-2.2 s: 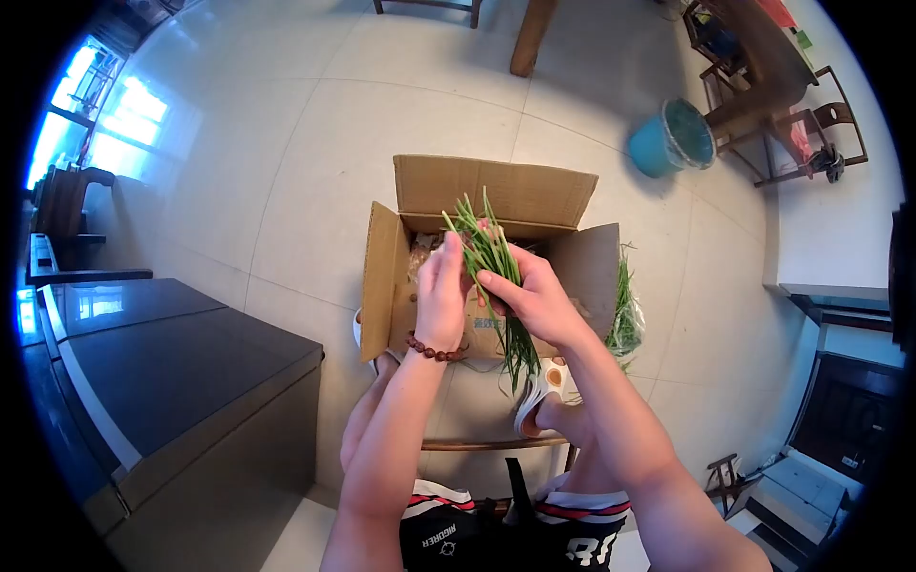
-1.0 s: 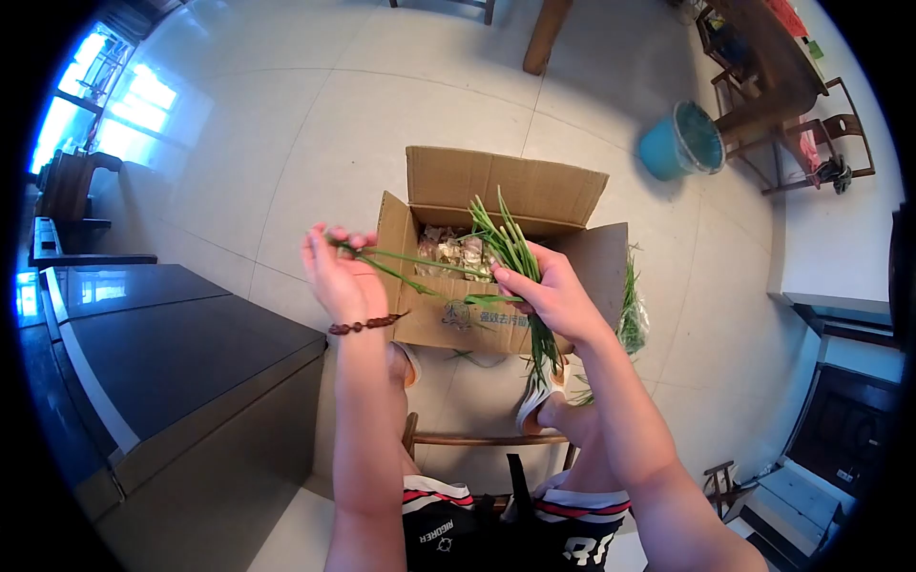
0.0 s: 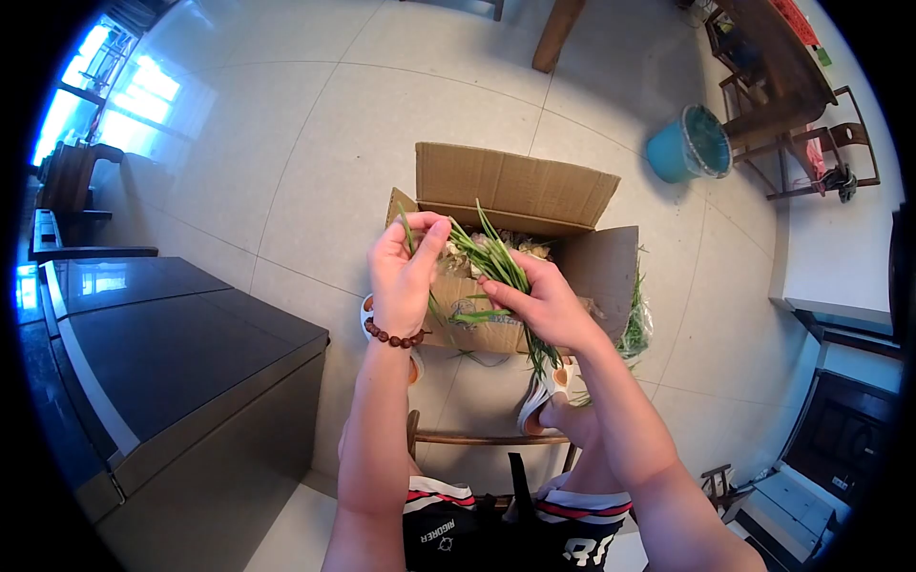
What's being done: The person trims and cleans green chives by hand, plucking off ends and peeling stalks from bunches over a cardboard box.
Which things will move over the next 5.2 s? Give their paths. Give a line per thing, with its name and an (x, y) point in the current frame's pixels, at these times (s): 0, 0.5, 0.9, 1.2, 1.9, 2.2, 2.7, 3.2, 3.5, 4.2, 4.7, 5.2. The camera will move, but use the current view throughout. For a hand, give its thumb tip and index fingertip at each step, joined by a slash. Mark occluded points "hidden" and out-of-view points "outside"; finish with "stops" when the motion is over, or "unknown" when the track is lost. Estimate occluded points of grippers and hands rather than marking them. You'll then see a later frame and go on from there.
bunch of green chives: (507, 272) (508, 268) (521, 270) (523, 266) (518, 266) (510, 270) (501, 272) (483, 277) (522, 269) stops
left hand: (445, 228)/(443, 223) (416, 218)/(417, 216) (300, 221)/(314, 221) (371, 209)/(394, 227) (408, 206)/(412, 208) (359, 208)/(379, 205) (389, 206)/(417, 199) (367, 208)/(398, 199) (314, 215)/(335, 220) (371, 206)/(382, 212) (475, 226)/(473, 233) (331, 212)/(356, 224)
right hand: (486, 285)/(485, 280) (490, 285)/(489, 282) (502, 283)/(506, 285) (503, 277)/(505, 280) (500, 281)/(500, 279) (494, 288)/(493, 288) (490, 290)/(491, 291) (485, 300)/(492, 302) (511, 289)/(515, 291) (505, 292)/(507, 294) (504, 284)/(502, 283) (502, 292)/(503, 296)

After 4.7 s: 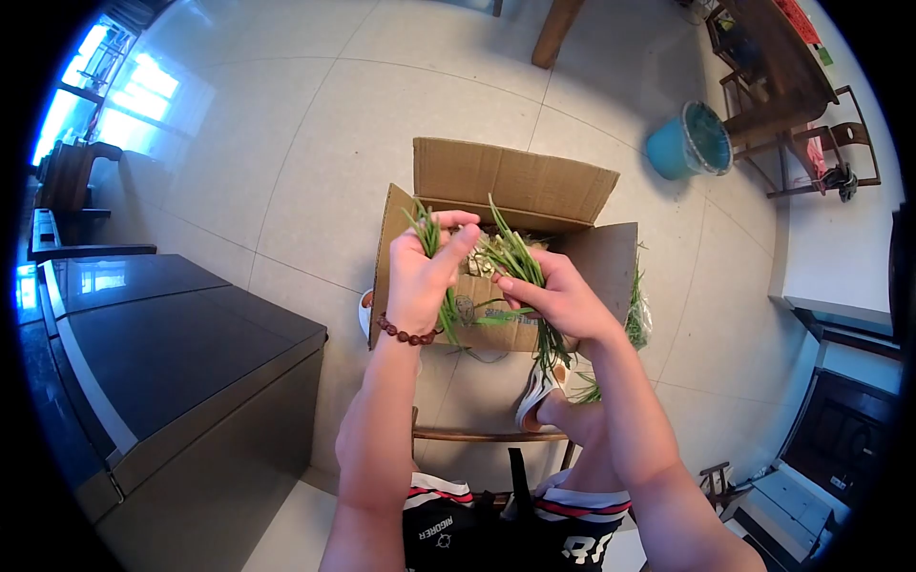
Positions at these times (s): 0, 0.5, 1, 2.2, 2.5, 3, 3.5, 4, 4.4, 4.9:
bunch of green chives: (518, 266) (517, 272) (532, 264) (526, 265) (522, 265) (513, 267) (478, 265) (443, 272) (383, 276) (457, 252)
left hand: (470, 222)/(468, 229) (325, 209)/(351, 221) (355, 210)/(361, 229) (284, 216)/(309, 223) (386, 206)/(400, 218) (502, 259)/(493, 254) (465, 222)/(476, 234) (365, 207)/(394, 236) (289, 220)/(317, 229) (497, 256)/(490, 254)

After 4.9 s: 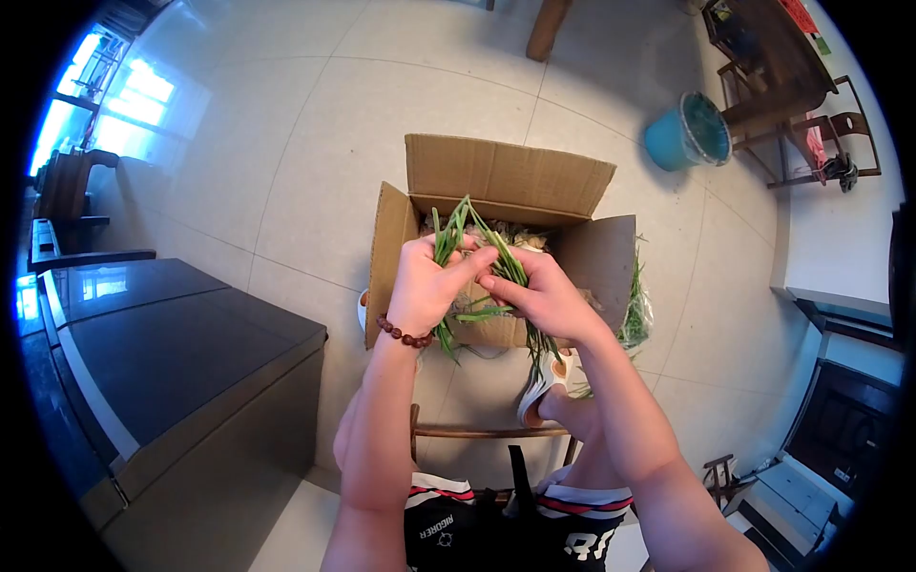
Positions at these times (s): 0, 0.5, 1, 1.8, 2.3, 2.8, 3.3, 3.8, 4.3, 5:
bunch of green chives: (449, 250) (385, 259) (388, 278) (410, 283) (445, 254) (428, 276) (354, 275) (451, 254) (463, 260) (468, 262)
left hand: (490, 253)/(483, 251) (310, 216)/(331, 229) (392, 207)/(391, 224) (345, 210)/(363, 223) (488, 239)/(482, 242) (389, 206)/(404, 216) (250, 241)/(277, 247) (490, 260)/(484, 256) (502, 271)/(494, 262) (502, 272)/(498, 269)
right hand: (484, 275)/(487, 284) (483, 291)/(486, 290) (512, 262)/(511, 260) (486, 289)/(489, 286) (481, 281)/(482, 283) (481, 292)/(482, 292) (495, 284)/(496, 280) (499, 269)/(499, 272) (494, 275)/(493, 271) (487, 280)/(481, 268)

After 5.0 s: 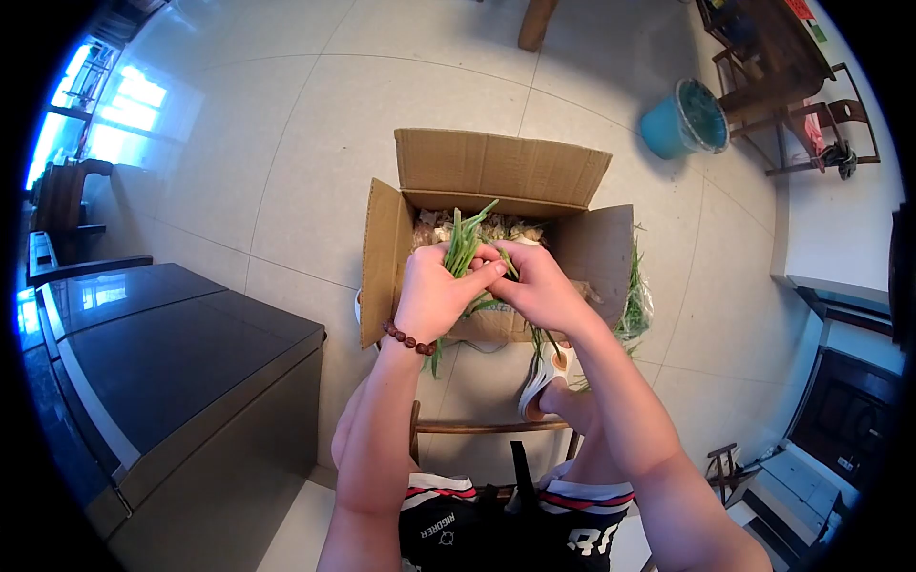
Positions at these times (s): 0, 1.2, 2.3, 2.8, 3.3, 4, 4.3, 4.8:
bunch of green chives: (459, 257) (465, 258) (429, 253) (401, 249) (386, 250) (371, 254) (382, 256) (395, 263)
single chive leaf: hidden hidden hidden hidden hidden (534, 263) (535, 264) (527, 218)
left hand: (495, 268)/(491, 264) (506, 263)/(501, 256) (469, 244)/(469, 236) (437, 234)/(439, 224) (417, 235)/(419, 225) (408, 251)/(410, 242) (419, 255)/(419, 245) (431, 259)/(432, 255)
right hand: (480, 276)/(473, 264) (483, 273)/(475, 261) (516, 224)/(510, 238) (515, 235)/(503, 236) (532, 258)/(521, 254) (586, 258)/(575, 241) (569, 280)/(568, 269) (570, 242)/(570, 242)

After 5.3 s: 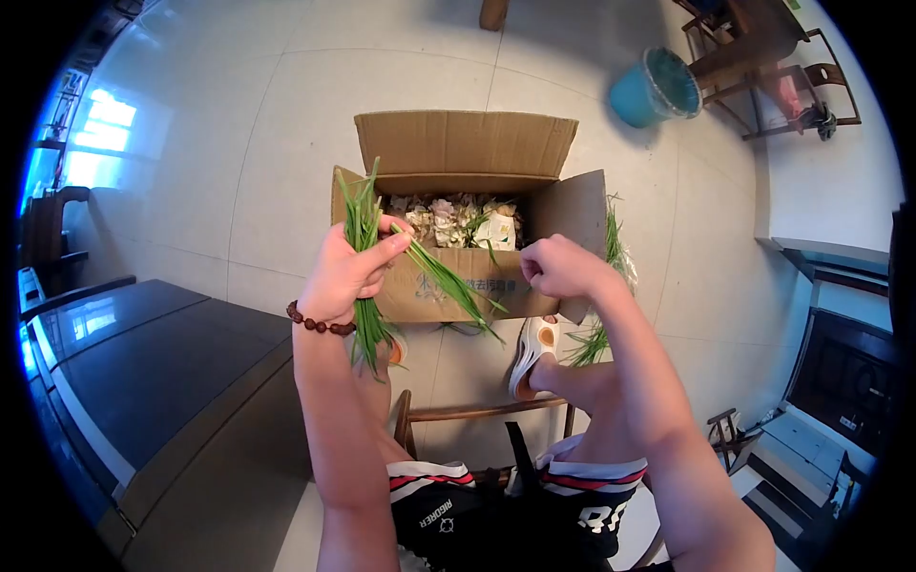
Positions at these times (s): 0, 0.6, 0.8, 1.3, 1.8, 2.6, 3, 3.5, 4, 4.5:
bunch of green chives: (364, 250) (328, 254) (328, 253) (365, 244) (370, 235) (378, 232) (408, 231) (431, 232) (433, 240) (430, 240)
left hand: (402, 237)/(400, 234) (365, 233)/(365, 230) (365, 234)/(365, 230) (407, 231)/(407, 229) (411, 219)/(406, 205) (419, 212)/(413, 204) (435, 204)/(438, 201) (404, 188)/(451, 183) (407, 194)/(438, 190) (401, 194)/(429, 199)
right hand: (541, 277)/(534, 277) (474, 319)/(464, 306) (476, 301)/(471, 294) (441, 221)/(434, 218) (429, 225)/(419, 233) (432, 220)/(430, 230) (436, 203)/(427, 209) (423, 221)/(423, 214) (435, 220)/(441, 206) (442, 208)/(446, 201)

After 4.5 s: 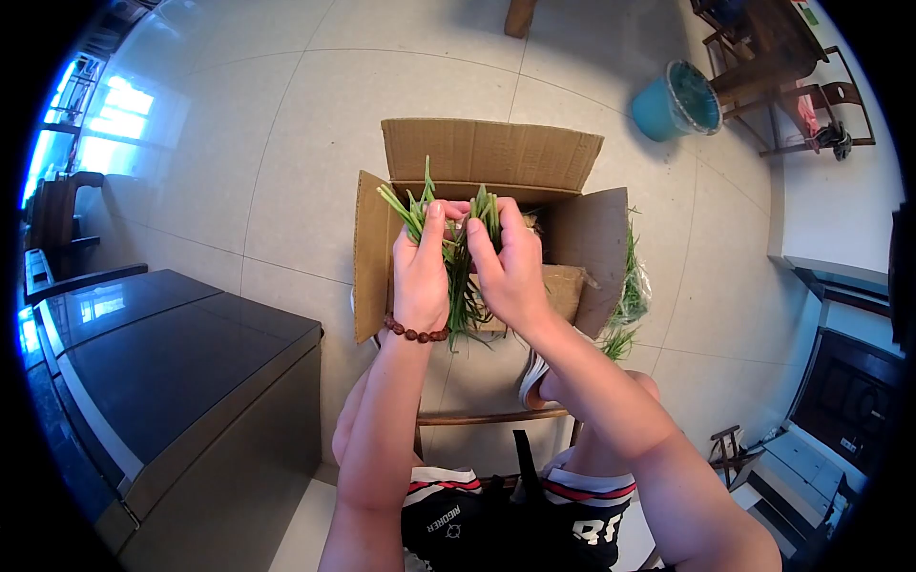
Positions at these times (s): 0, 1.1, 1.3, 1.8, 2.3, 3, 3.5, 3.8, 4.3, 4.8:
bunch of green chives: (458, 255) (479, 256) (478, 256) (498, 256) (498, 253) (498, 249) (515, 242) (515, 242) (516, 242) (510, 252)
left hand: (431, 207)/(458, 212) (441, 201)/(473, 206) (455, 211)/(482, 204) (479, 219)/(493, 200) (477, 229)/(493, 224) (483, 232)/(493, 208) (486, 232)/(504, 242) (487, 239)/(497, 259) (479, 226)/(490, 252) (464, 217)/(477, 225)
right hand: (471, 224)/(475, 216) (502, 202)/(497, 203) (481, 205)/(474, 204) (503, 190)/(496, 204) (472, 216)/(475, 214) (472, 221)/(476, 225) (504, 192)/(503, 200) (491, 206)/(489, 210) (500, 196)/(509, 211) (503, 193)/(509, 210)

